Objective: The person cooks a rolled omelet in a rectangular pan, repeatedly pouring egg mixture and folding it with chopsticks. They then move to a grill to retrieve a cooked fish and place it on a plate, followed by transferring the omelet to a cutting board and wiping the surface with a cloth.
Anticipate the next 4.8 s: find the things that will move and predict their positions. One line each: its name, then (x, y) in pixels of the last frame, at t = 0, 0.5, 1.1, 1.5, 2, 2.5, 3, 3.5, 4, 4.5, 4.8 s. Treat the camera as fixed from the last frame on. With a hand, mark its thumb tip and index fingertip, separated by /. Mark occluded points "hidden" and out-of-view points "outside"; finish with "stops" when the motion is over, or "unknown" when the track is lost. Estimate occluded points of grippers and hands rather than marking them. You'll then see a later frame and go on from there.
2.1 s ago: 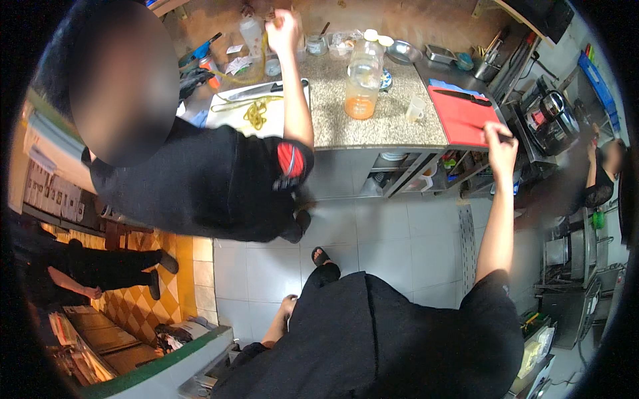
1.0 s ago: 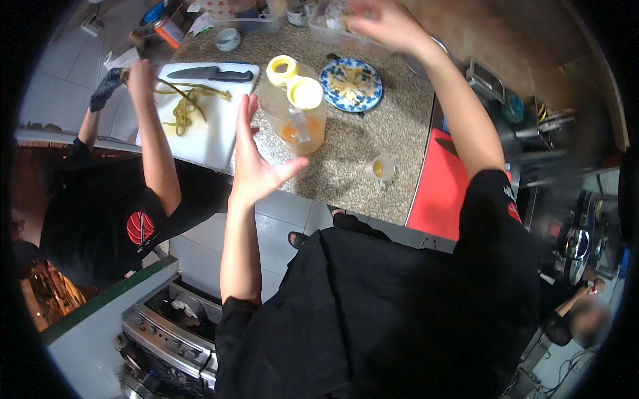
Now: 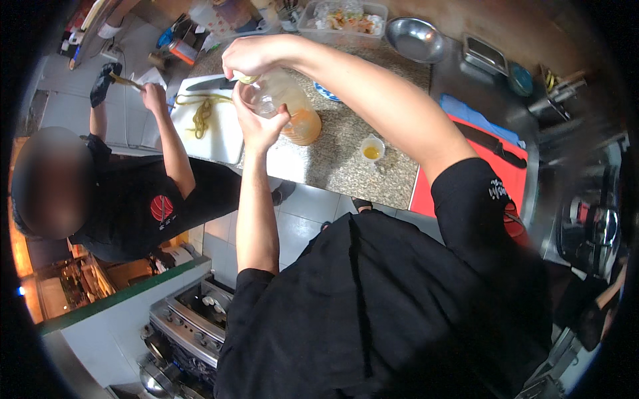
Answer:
clear plastic bottle with yellow cap: (280, 104) (325, 116) (414, 245) hidden hidden hidden hidden hidden hidden hidden hidden
small clear measuring cup: (372, 151) (374, 149) (475, 335) (488, 378) (513, 391) (568, 334) (584, 308) (591, 304) (593, 297) stops
left hand: (281, 109)/(247, 80) (331, 119)/(298, 78) (446, 281)/(459, 268) (482, 362)/(491, 360) (511, 387)/(514, 388) (563, 338)/(566, 331) (580, 312)/(583, 306) (588, 305)/(591, 298) (590, 300)/(593, 295) stops
right hand: (222, 73)/(227, 73) (366, 162)/(380, 138) (455, 342)/(469, 339) (485, 374)/(492, 375) (504, 398)/outside (565, 347)/(564, 347) (592, 300)/(595, 302) (596, 284)/(596, 284) (598, 297)/(597, 297) (595, 302)/(594, 302) (588, 303)/(589, 298)

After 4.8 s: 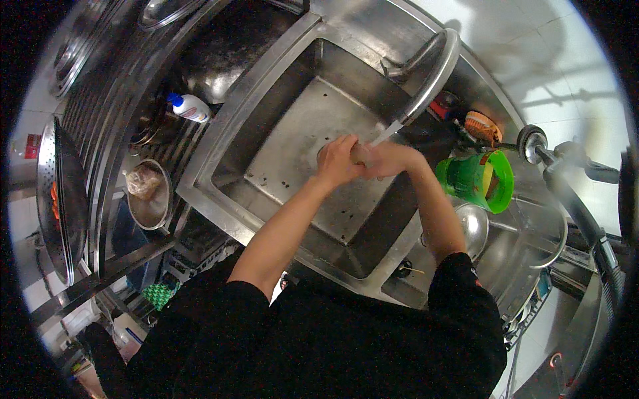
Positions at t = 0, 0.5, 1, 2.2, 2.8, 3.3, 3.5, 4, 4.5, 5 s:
small clear measuring cup: (360, 154) (350, 152) (351, 160) (363, 160) (350, 145) (365, 152) (360, 153) (370, 150) (337, 171) (293, 199)
curved steel faucet: (442, 68) (442, 68) (442, 68) (442, 68) (442, 68) (438, 63) (438, 61) (443, 64) (469, 60) (469, 60)
left hand: (360, 163)/(357, 146) (348, 164)/(347, 143) (347, 168)/(351, 149) (352, 163)/(360, 145) (351, 160)/(356, 143) (369, 165)/(360, 143) (364, 165)/(353, 143) (376, 167)/(363, 143) (311, 204)/(302, 188) (308, 219)/(287, 178)
right hand: (371, 175)/(361, 159) (373, 163)/(363, 148) (367, 191)/(356, 175) (373, 152)/(371, 150) (332, 159)/(329, 144) (375, 68)/(377, 65) (374, 64)/(374, 60) (379, 57)/(380, 58) (373, 117)/(387, 119) (317, 205)/(319, 196)

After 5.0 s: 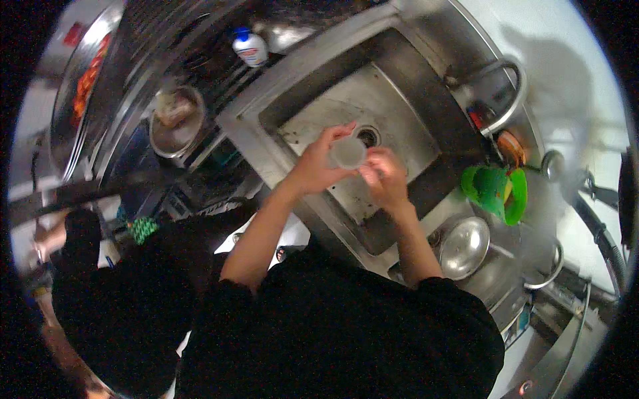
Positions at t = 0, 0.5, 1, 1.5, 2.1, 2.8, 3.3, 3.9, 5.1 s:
clear plastic bottle with yellow cap: hidden hidden hidden (91, 330) (91, 330) (91, 330) (73, 305) stops
small clear measuring cup: (347, 153) (320, 158) (299, 163) (190, 284) (155, 332) (117, 341) (107, 338) (74, 312) (73, 300)
left hand: (358, 174)/(350, 131) (277, 280)/(264, 259) (276, 333)/(269, 333) (241, 353)/(243, 352) (227, 359)/(232, 358) (103, 328)/(98, 329) (85, 304)/(77, 299) (123, 350)/(120, 350) (174, 368)/(175, 368)
right hand: (367, 166)/(371, 158) (404, 160)/(399, 151) (297, 161)/(304, 148) (226, 278)/(222, 275) (153, 334)/(153, 329) (117, 342)/(118, 340) (109, 342)/(110, 341) (76, 312)/(77, 311) (74, 301)/(67, 296)

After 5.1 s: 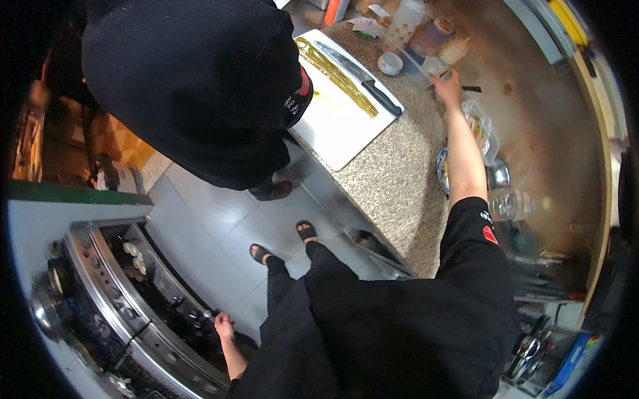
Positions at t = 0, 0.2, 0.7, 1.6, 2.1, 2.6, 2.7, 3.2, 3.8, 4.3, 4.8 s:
steel sliding cabinet door: (318, 190) (318, 190) (318, 190) (330, 198) (324, 198) (315, 200) stops
left hand: (227, 314)/(227, 315) (278, 342)/(275, 341) (260, 341)/(259, 341) (307, 355)/(305, 353) (301, 346)/(298, 345) (322, 356)/(322, 355) (326, 360)/(325, 360) (335, 364)/(336, 363) (335, 369)/(336, 369) (333, 369)/(332, 369) (321, 369)/(321, 368)
right hand: (435, 75)/(455, 68) (425, 60)/(444, 58) (443, 61)/(451, 70) (369, 213)/(378, 204) (350, 186)/(359, 177) (395, 172)/(391, 173) (405, 161)/(401, 163) (409, 148)/(405, 152) (403, 151)/(399, 155) (402, 161)/(398, 162) (395, 172)/(390, 171)

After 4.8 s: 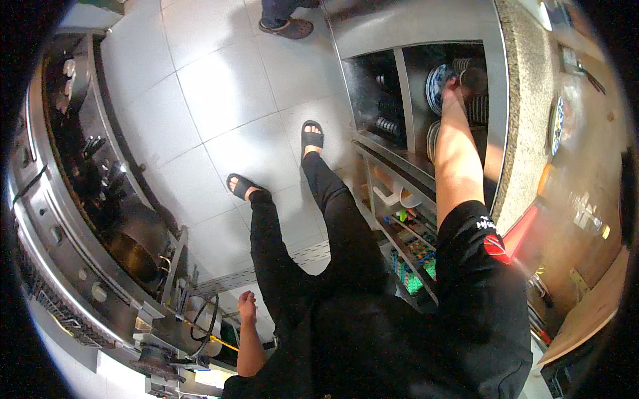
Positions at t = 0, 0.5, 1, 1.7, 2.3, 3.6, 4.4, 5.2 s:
long white plate: hidden (363, 149) (154, 332) (287, 365) (280, 371) (184, 383) stops
fish fillet: hidden hidden (62, 325) (62, 325) (62, 325) (62, 325) (63, 328) (63, 339)
left hand: (251, 293)/(250, 291) (250, 254)/(242, 239) (170, 342)/(163, 333) (290, 371)/(289, 364) (284, 377)/(283, 369) (189, 391)/(186, 382) stops
right hand: (466, 82)/(460, 78) (364, 194)/(361, 182) (176, 329)/(166, 316) (176, 305)/(175, 298) (177, 298)/(173, 287) (51, 319)/(56, 317) (52, 314)/(57, 310) (53, 324)/(52, 313)

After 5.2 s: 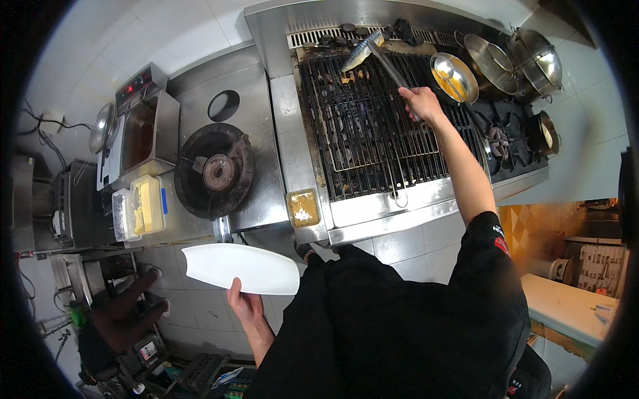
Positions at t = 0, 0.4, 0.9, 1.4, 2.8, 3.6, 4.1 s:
long white plate: (242, 269) (238, 269) (237, 275) (240, 260) (222, 356) (212, 328) (244, 320)
metal tongs: (391, 72) (381, 58) (371, 91) (419, 152) (276, 244) hidden hidden
fish fillet: (361, 52) (355, 42) (338, 76) (345, 77) stops
left hand: (236, 279)/(234, 264) (233, 279)/(233, 265) (231, 284)/(230, 269) (235, 273)/(234, 258) (221, 365)/(221, 354) (215, 349)/(217, 336) (241, 329)/(239, 314)
right hand: (402, 89)/(407, 102) (406, 84)/(415, 81) (393, 112)/(409, 121) (443, 175)/(430, 191) (277, 252)/(278, 256) (378, 224)/(378, 223) (379, 230)/(372, 228)

